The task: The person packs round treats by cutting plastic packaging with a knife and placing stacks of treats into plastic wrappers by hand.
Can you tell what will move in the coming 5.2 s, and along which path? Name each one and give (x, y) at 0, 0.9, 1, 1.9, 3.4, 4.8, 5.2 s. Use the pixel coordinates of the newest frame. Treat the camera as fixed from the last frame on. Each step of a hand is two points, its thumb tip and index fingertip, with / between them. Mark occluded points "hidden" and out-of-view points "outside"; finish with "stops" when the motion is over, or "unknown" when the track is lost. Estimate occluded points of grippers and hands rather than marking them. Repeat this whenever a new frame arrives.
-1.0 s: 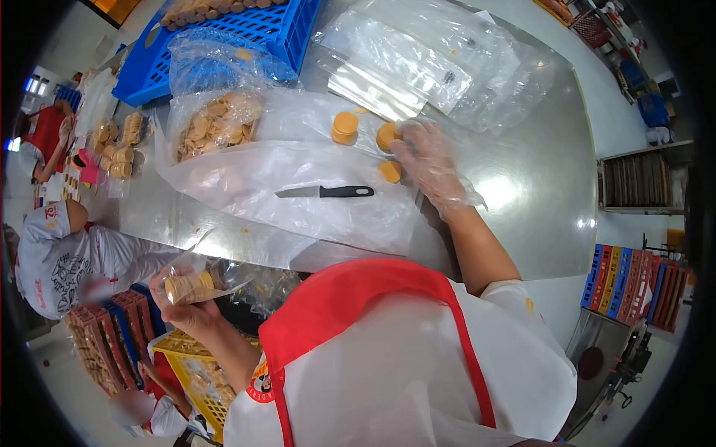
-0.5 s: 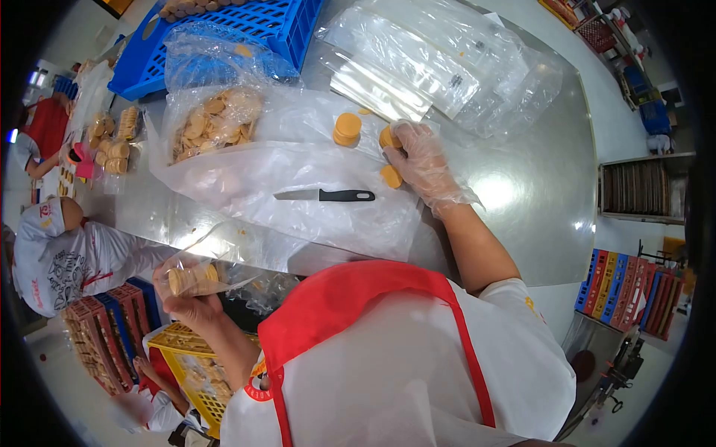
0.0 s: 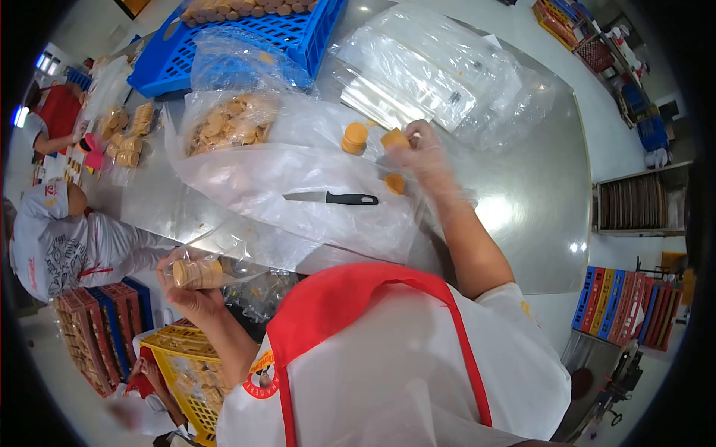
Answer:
clear wrapper with round treats inside: (201, 273) (211, 294) (212, 295) (261, 300) (274, 315) (276, 305) (278, 306)
stack of round golden treats: (395, 143) (391, 212) (379, 217) (324, 240) (246, 265) (245, 257) (248, 259)
left hand: (168, 303)/(170, 256) (173, 324)/(180, 276) (174, 324)/(180, 274) (245, 322)/(244, 260) (304, 352)/(268, 286) (300, 326)/(265, 279) (304, 327)/(267, 281)
right hand: (389, 146)/(393, 136) (409, 230)/(401, 185) (386, 240)/(396, 197) (343, 237)/(315, 214) (352, 206)/(343, 196) (370, 258)/(332, 244) (367, 251)/(332, 239)

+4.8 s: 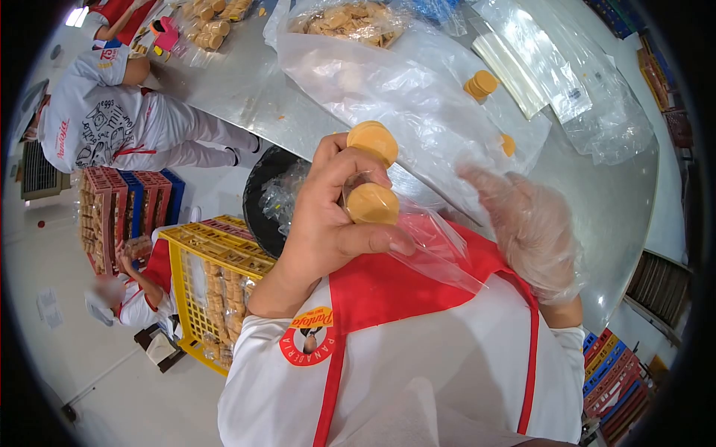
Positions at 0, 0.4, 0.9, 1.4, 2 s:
stack of round golden treats: (371, 145) (373, 149) (375, 151) (379, 152) (382, 155)

